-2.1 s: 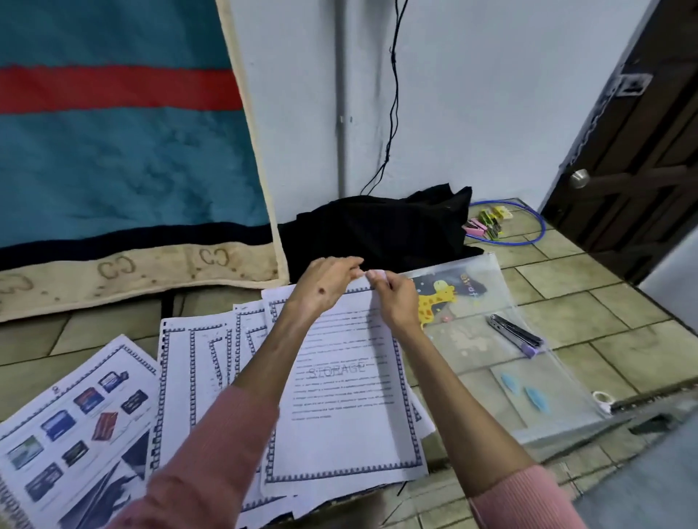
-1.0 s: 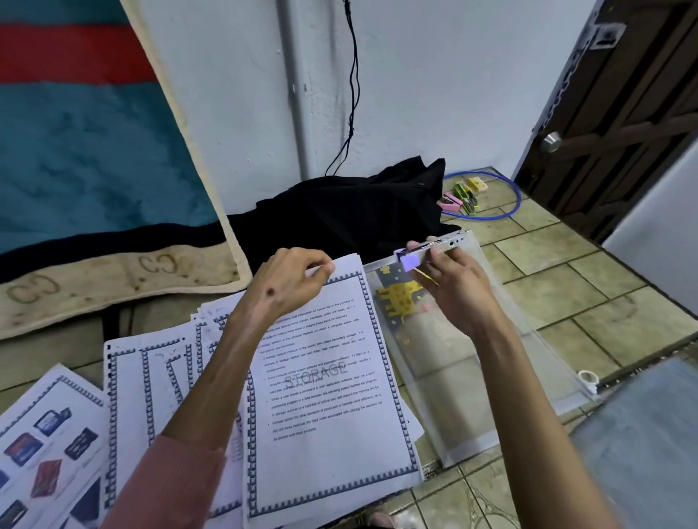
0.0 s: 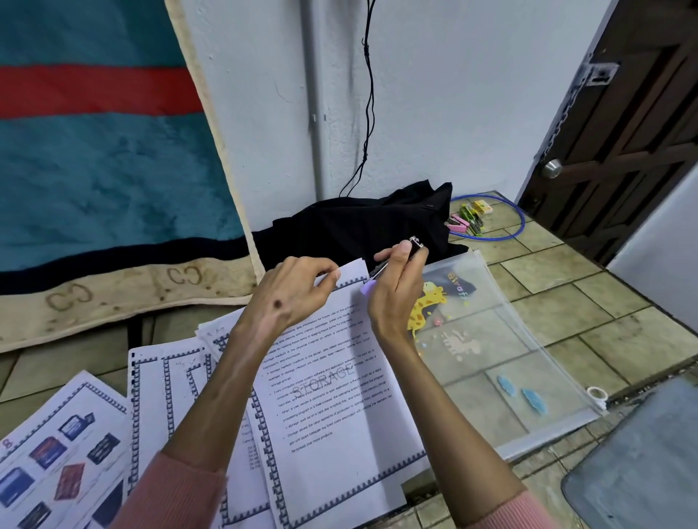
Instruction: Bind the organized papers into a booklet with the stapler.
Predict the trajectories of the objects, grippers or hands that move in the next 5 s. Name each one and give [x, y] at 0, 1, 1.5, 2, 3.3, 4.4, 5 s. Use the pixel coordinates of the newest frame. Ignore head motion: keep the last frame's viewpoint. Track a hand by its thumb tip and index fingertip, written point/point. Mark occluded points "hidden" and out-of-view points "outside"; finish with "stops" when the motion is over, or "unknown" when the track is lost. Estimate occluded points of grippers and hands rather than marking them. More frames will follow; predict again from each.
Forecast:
purple and silver stapler: [390, 265] [376, 259] [370, 256] [399, 253] [358, 349] stops
paper booklet with page 1 on top: [325, 387] [325, 387] [328, 388] [298, 379] [468, 341] [462, 347] [462, 347]
left hand: [334, 270]/[339, 278] [335, 277]/[341, 283] [337, 294]/[332, 268] [248, 362]/[242, 344] [432, 339]/[407, 311] [287, 391]/[263, 362] [216, 408]/[210, 408]
right hand: [405, 241]/[387, 255] [410, 237]/[372, 251] [406, 227]/[372, 247] [431, 221]/[400, 236] [506, 318]/[493, 295] [341, 348]/[349, 327] [278, 418]/[287, 372]

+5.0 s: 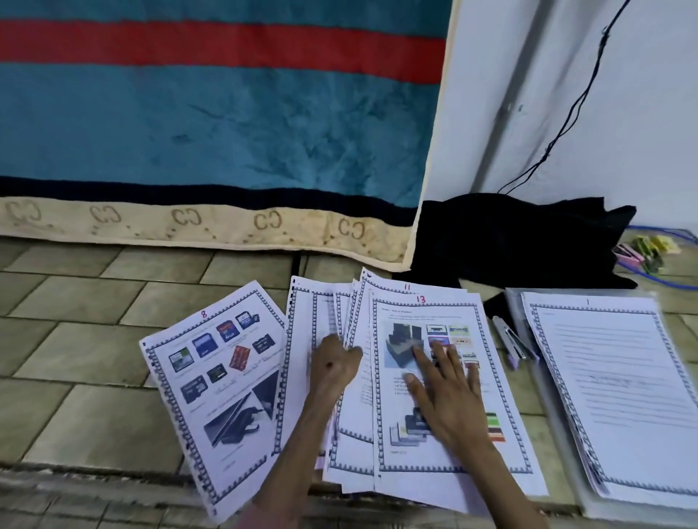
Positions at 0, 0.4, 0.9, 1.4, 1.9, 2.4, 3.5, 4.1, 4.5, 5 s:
text sheet numbered 6: hidden hidden hidden [364, 440] [364, 440] [384, 377] [349, 369] [321, 319] [430, 282] [485, 370]
sheet 9 with blue picture: hidden [305, 316] [305, 316] [305, 316] [305, 316] [305, 316] [305, 316] [326, 358] [333, 373] [339, 385]
sheet 13 with colorful pictures: [436, 382] [450, 379] [445, 374] [455, 370] [462, 375] [481, 385] [473, 397] [473, 397] [473, 397] hidden
text sheet numbered 11: [360, 371] [356, 363] [359, 356] [381, 345] [391, 353] [437, 362] [371, 351] stops
left hand: [355, 347]/[345, 346] [345, 354]/[315, 336] [332, 356]/[314, 338] [329, 339]/[329, 329] [343, 341]/[347, 336] [340, 351]/[316, 338] [338, 350]/[353, 348] [283, 280]/[305, 290] [366, 227]/[399, 225] [360, 342]/[358, 348]
right hand: [411, 377]/[418, 341] [421, 375]/[434, 336] [381, 367]/[408, 330] [436, 343]/[419, 336] [424, 319]/[411, 333] [449, 335]/[455, 347] [378, 365]/[390, 330] [398, 348]/[419, 329] [461, 286]/[445, 280] [513, 366]/[521, 367]

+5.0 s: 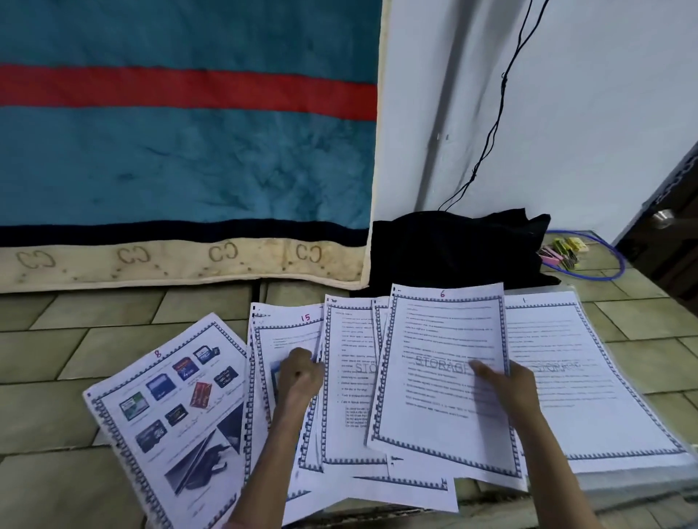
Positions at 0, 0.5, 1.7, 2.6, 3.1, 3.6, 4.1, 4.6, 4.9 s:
text sheet numbered 7: hidden hidden hidden hidden [294, 395] [294, 395] [294, 395] [233, 400] [232, 392]
sheet 9 with blue picture: [311, 409] [280, 374] [329, 375] [327, 382] [356, 380] [392, 373] [376, 375] [300, 394] [311, 378]
mostly blank sheet numbered 10: hidden hidden hidden [258, 382] [267, 385] [278, 383] [270, 372] [235, 378] [235, 378]
sheet 15 with building picture: [278, 365] [278, 365] [278, 365] [278, 365] [322, 390] [361, 383] [349, 383] [251, 418] hidden
left hand: [328, 362]/[326, 369] [269, 349]/[256, 353] [255, 361]/[245, 351] [257, 352]/[268, 356] [249, 377]/[244, 365] [269, 361]/[264, 352] [279, 385]/[242, 362] [246, 390]/[198, 378] [208, 363]/[201, 364]
right hand: [469, 366]/[476, 366] [471, 363]/[489, 353] [327, 368]/[344, 309] [304, 348]/[312, 377] [354, 354]/[362, 370] [409, 341]/[419, 348] [390, 344]/[396, 350] [283, 355]/[309, 310] [296, 401]/[300, 362]

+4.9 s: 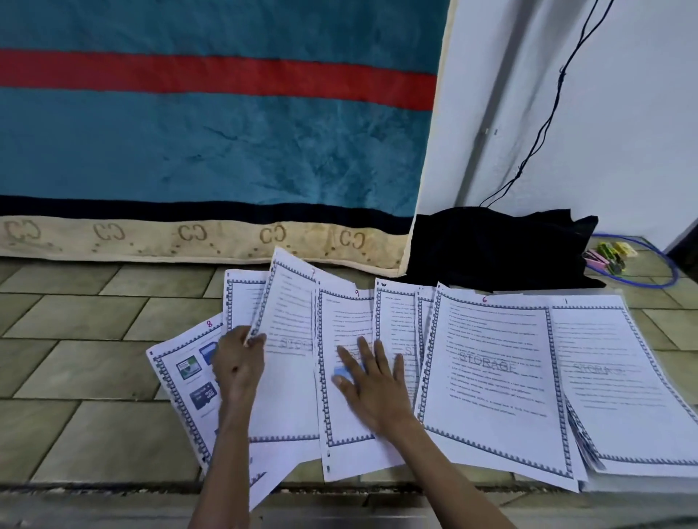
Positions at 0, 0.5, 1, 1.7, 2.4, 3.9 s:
text sheet numbered 6: [491, 371] [503, 372] [525, 373] [599, 354] [476, 347] [533, 352]
text sheet numbered 7: [292, 354] [312, 271] [411, 275] [461, 356] [421, 350] [478, 351]
left hand: [259, 334]/[251, 335] [248, 246]/[238, 234] [338, 262]/[345, 255] [409, 341]/[402, 331] [421, 342]/[412, 327] [360, 323]/[352, 318]
right hand: [339, 376]/[340, 342] [419, 345]/[445, 322] [516, 340]/[497, 321] [566, 297]/[544, 266] [497, 323]/[522, 322] [542, 312]/[577, 300]

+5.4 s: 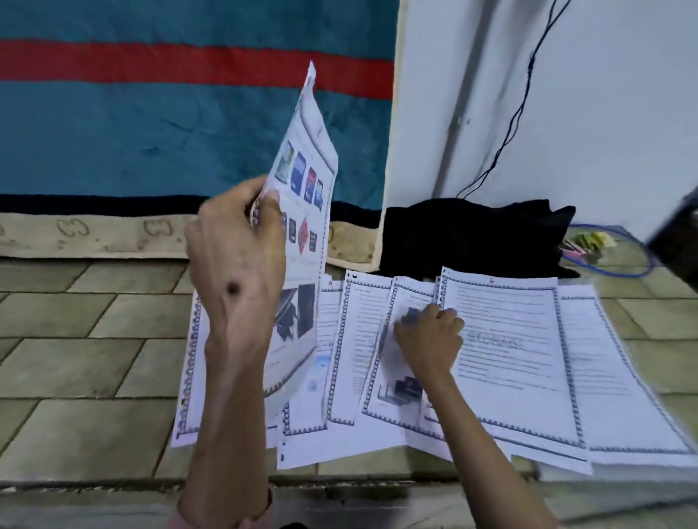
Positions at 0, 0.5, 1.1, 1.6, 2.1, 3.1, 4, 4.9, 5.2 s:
text sheet numbered 6: [499, 354] [517, 360] [505, 355] [517, 358] [533, 361] [474, 339] [503, 339] [446, 357] [440, 355]
text sheet numbered 7: [496, 442] [483, 403] [468, 359] [479, 351] [479, 351] [409, 335] [440, 324] hidden hidden
sheet 8 with memory card pictures: [294, 245] [364, 295] [390, 362] [400, 364] [406, 360] [395, 344] [408, 325] hidden hidden
sheet 9 with blue picture: [316, 376] [316, 376] [316, 376] [316, 376] [316, 376] [316, 376] [316, 376] [316, 355] [297, 342]
left hand: [268, 183]/[277, 167] [326, 242]/[328, 242] [350, 327]/[345, 325] [367, 319]/[355, 317] [372, 319]/[370, 317] [433, 320]/[429, 303] [401, 294]/[409, 294] [305, 330]/[276, 325] [265, 305]/[251, 299]
right hand: [402, 322]/[429, 313] [478, 328]/[474, 338] [468, 324]/[477, 333] [512, 321]/[515, 299] [522, 324]/[537, 293] [519, 321]/[533, 313] [548, 342]/[530, 335] [475, 341]/[477, 329] [467, 340]/[468, 327]

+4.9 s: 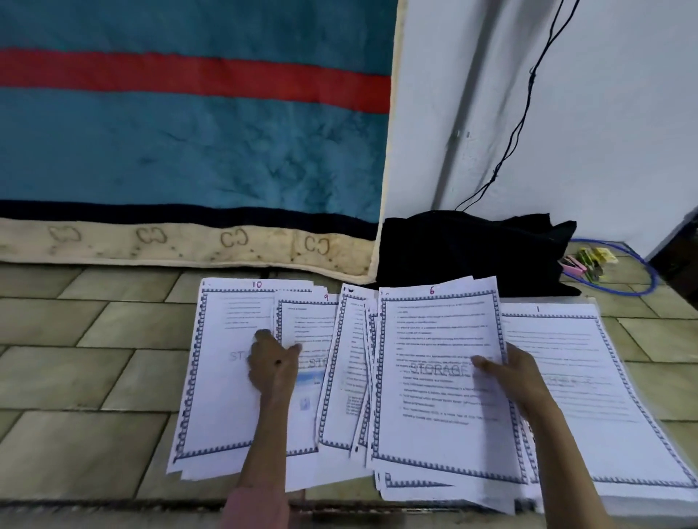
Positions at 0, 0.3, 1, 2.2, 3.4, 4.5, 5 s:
text sheet numbered 6: [443, 376] [437, 374] [435, 372] [421, 326] [405, 367] [456, 345] [399, 313]
sheet 9 with blue picture: [308, 373] [288, 361] [304, 349] [359, 289] hidden hidden hidden
mostly blank sheet numbered 10: [234, 365] [234, 365] [234, 365] [234, 365] [243, 348] [348, 333] [331, 301]
left hand: [299, 344]/[270, 338] [258, 318]/[244, 312] [265, 328]/[258, 332] [339, 286]/[353, 283] [212, 312]/[213, 310] [286, 304]/[287, 297] [353, 313]/[350, 298]
right hand: [473, 361]/[475, 349] [464, 359]/[466, 345] [464, 359]/[467, 350] [458, 330]/[444, 326] [434, 355]/[441, 347] [466, 343]/[452, 333] [431, 324]/[436, 301]

